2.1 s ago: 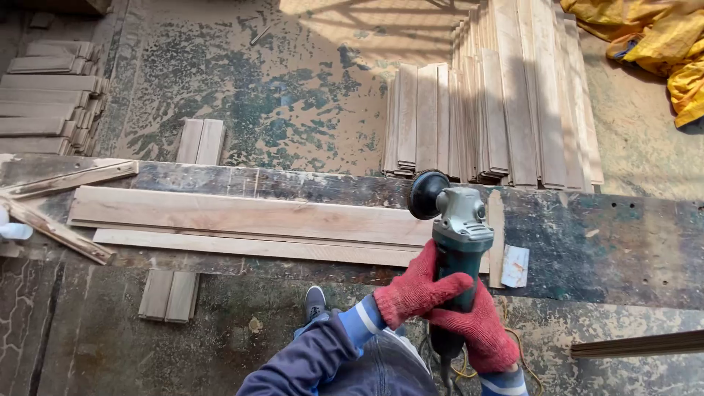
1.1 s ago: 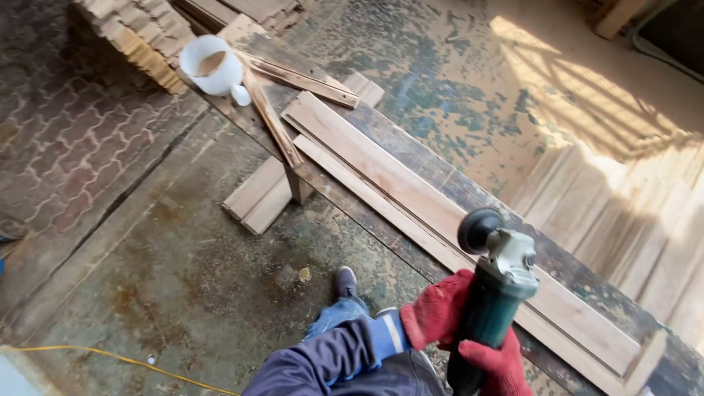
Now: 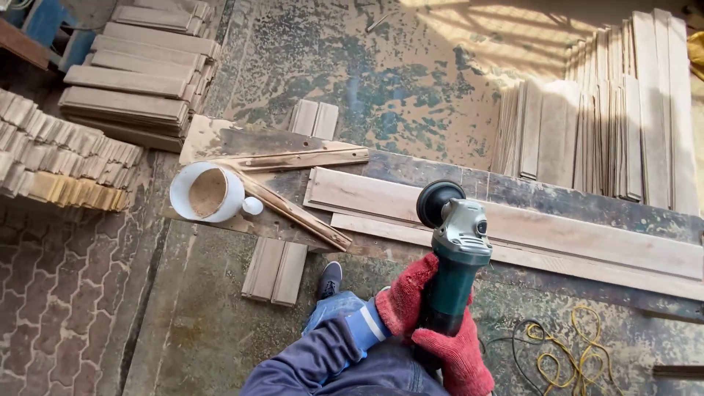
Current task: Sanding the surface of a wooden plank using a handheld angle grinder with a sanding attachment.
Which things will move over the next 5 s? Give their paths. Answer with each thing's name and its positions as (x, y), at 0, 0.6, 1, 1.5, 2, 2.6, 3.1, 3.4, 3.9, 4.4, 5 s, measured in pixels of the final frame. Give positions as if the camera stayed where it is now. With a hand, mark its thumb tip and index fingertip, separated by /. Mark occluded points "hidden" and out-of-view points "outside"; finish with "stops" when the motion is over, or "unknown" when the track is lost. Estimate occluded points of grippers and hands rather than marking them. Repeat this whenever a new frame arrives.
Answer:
teal angle grinder: (454, 267) (466, 256) (408, 228) (372, 217) (405, 216) (350, 205) (346, 198) (342, 200) (428, 210) (441, 221) (359, 209)
left hand: (436, 258)/(463, 273) (481, 308)/(470, 267) (427, 263)/(412, 244) (390, 245)/(382, 233) (420, 248)/(412, 235) (374, 231)/(365, 220) (367, 220)/(362, 213) (353, 246)/(363, 225) (432, 240)/(431, 231) (454, 251)/(446, 235) (386, 250)/(372, 229)
right hand: (418, 337)/(432, 296) (432, 327)/(445, 294) (401, 293)/(405, 274) (365, 273)/(372, 249) (393, 272)/(398, 261) (352, 260)/(359, 247) (347, 251)/(353, 240) (332, 256)/(344, 236) (419, 265)/(427, 236) (426, 274)/(430, 261) (336, 267)/(349, 251)

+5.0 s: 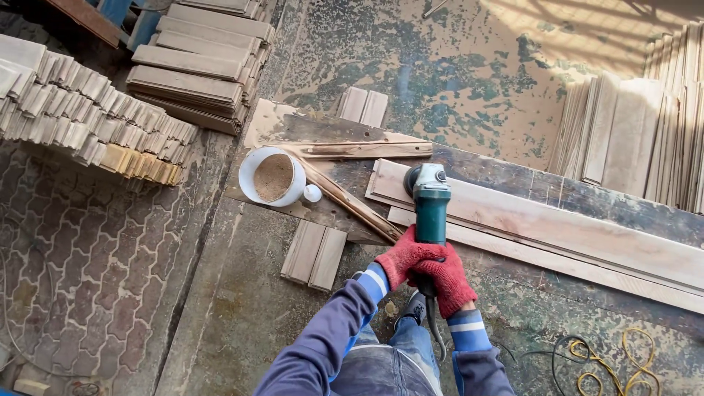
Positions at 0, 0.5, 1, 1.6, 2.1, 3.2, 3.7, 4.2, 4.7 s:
teal angle grinder: (431, 211) (418, 205) (523, 230) (422, 206) (386, 205) (413, 197) (399, 194) (424, 205) (476, 215)
left hand: (454, 256)/(436, 232) (444, 244)/(427, 225) (539, 277)/(519, 248) (448, 231)/(431, 223) (418, 240)/(400, 221) (423, 219)/(417, 217) (431, 229)/(415, 212) (438, 246)/(432, 226) (487, 258)/(479, 238)
right hand: (407, 267)/(420, 253) (411, 267)/(420, 250) (498, 279)/(503, 268) (411, 265)/(413, 251) (376, 262)/(381, 251) (401, 249)/(402, 241) (392, 253)/(392, 241) (420, 263)/(419, 244) (463, 273)/(463, 253)

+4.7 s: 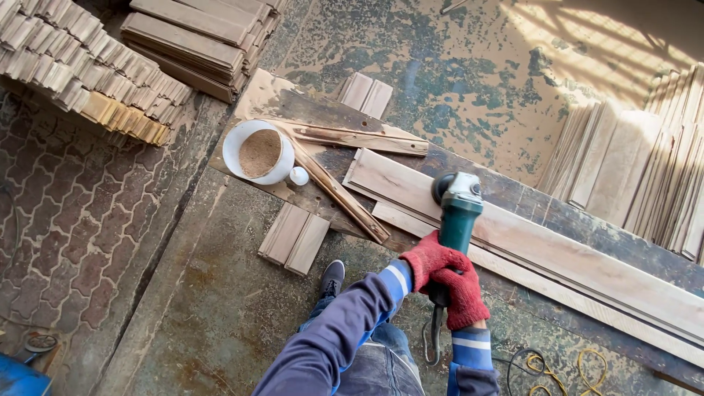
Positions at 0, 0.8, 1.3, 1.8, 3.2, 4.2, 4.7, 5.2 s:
teal angle grinder: (459, 220) (451, 233) (380, 211) (425, 227) (384, 215) (394, 214) (461, 237) (457, 249)
left hand: (463, 264)/(459, 243) (451, 276)/(449, 256) (406, 255)/(392, 231) (443, 274)/(429, 246) (412, 260)/(394, 234) (414, 255)/(399, 230) (470, 278)/(457, 253) (473, 292)/(455, 263)
right hand: (438, 276)/(440, 256) (428, 285)/(430, 266) (357, 269)/(359, 257) (400, 285)/(404, 272) (360, 278)/(363, 266) (375, 279)/(378, 263) (428, 292)/(434, 280) (431, 304)/(439, 289)

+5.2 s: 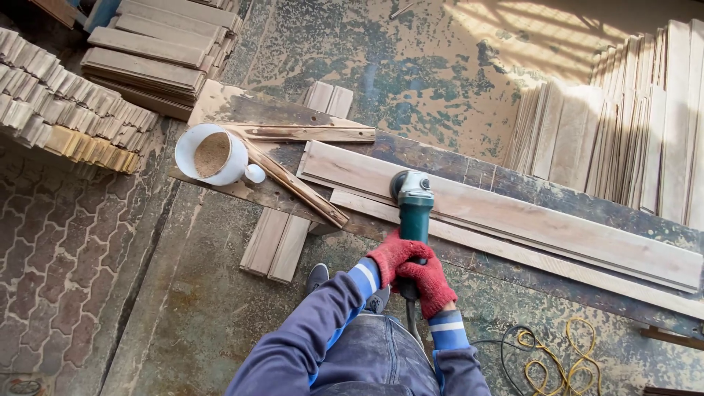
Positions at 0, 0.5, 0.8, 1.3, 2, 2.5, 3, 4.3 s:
teal angle grinder: (415, 217) (433, 222) (451, 226) (439, 213) (335, 174) (432, 197) (435, 204) (374, 183)
left hand: (436, 256)/(420, 234) (451, 261)/(433, 241) (469, 264)/(451, 241) (449, 252)/(443, 237) (371, 208)/(354, 198) (442, 234)/(433, 220) (440, 238)/(438, 225) (395, 218)/(386, 205)
right hand: (392, 270)/(400, 256) (411, 274)/(419, 260) (421, 277)/(429, 265) (425, 268)/(424, 253) (328, 230)/(329, 217) (405, 250)/(409, 238) (418, 257)/(419, 240) (354, 238)/(358, 226)

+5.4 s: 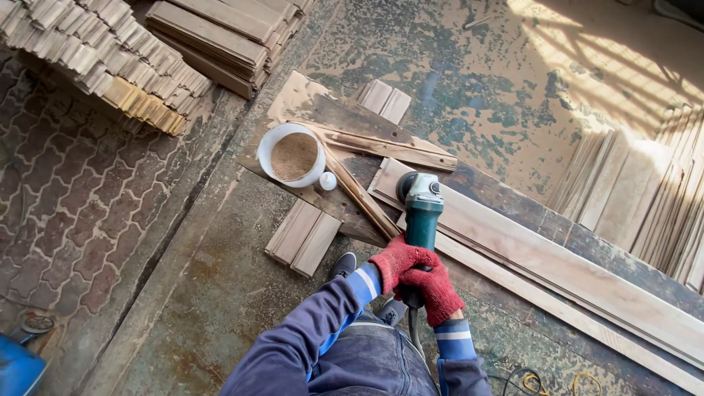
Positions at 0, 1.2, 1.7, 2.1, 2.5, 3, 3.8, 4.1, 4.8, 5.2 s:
teal angle grinder: (421, 221) (503, 255) (421, 204) (420, 206) (414, 202) (523, 265) (486, 257) (498, 264) (483, 262) (484, 262)
left hand: (434, 260)/(426, 243) (505, 296)/(500, 279) (444, 248)/(423, 228) (433, 241)/(418, 229) (429, 247)/(417, 225) (521, 308)/(511, 285) (490, 297)/(486, 281) (501, 305)/(495, 290) (490, 302)/(487, 283) (493, 306)/(489, 285)
right hand: (405, 279)/(407, 260) (470, 302)/(473, 286) (396, 261)/(403, 244) (398, 259)/(404, 245) (392, 255)/(399, 241) (478, 307)/(487, 292) (462, 309)/(467, 288) (464, 314)/(470, 294) (459, 314)/(462, 292) (464, 317)/(469, 294)

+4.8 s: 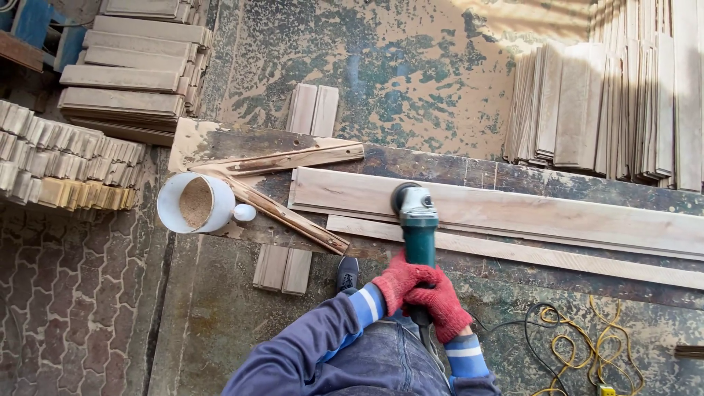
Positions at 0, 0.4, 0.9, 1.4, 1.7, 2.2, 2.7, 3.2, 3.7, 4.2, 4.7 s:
teal angle grinder: (419, 239) (419, 239) (499, 238) (588, 302) (609, 323) (608, 366) (639, 339) (496, 238) (494, 236) (514, 243) (436, 219)
wide grooved wooden plank: (497, 215) (497, 215) (497, 215) (497, 215) (497, 215) (483, 208) (509, 217) stops
left hand: (433, 277)/(430, 258) (436, 280)/(433, 259) (522, 288)/(498, 263) (613, 351)/(583, 302) (565, 272)/(563, 266) (548, 206)/(547, 201) (573, 235)/(571, 211) (519, 266)/(511, 260) (512, 265)/(507, 258) (530, 271)/(524, 262) (461, 242)/(452, 234)
right hand: (411, 298)/(410, 275) (414, 300)/(416, 275) (472, 291)/(477, 279) (537, 321)/(559, 299) (564, 341)/(573, 314) (561, 376)/(572, 350) (598, 362)/(600, 333) (490, 285)/(489, 269) (485, 285)/(484, 266) (500, 288)/(498, 268) (431, 266)/(433, 251)

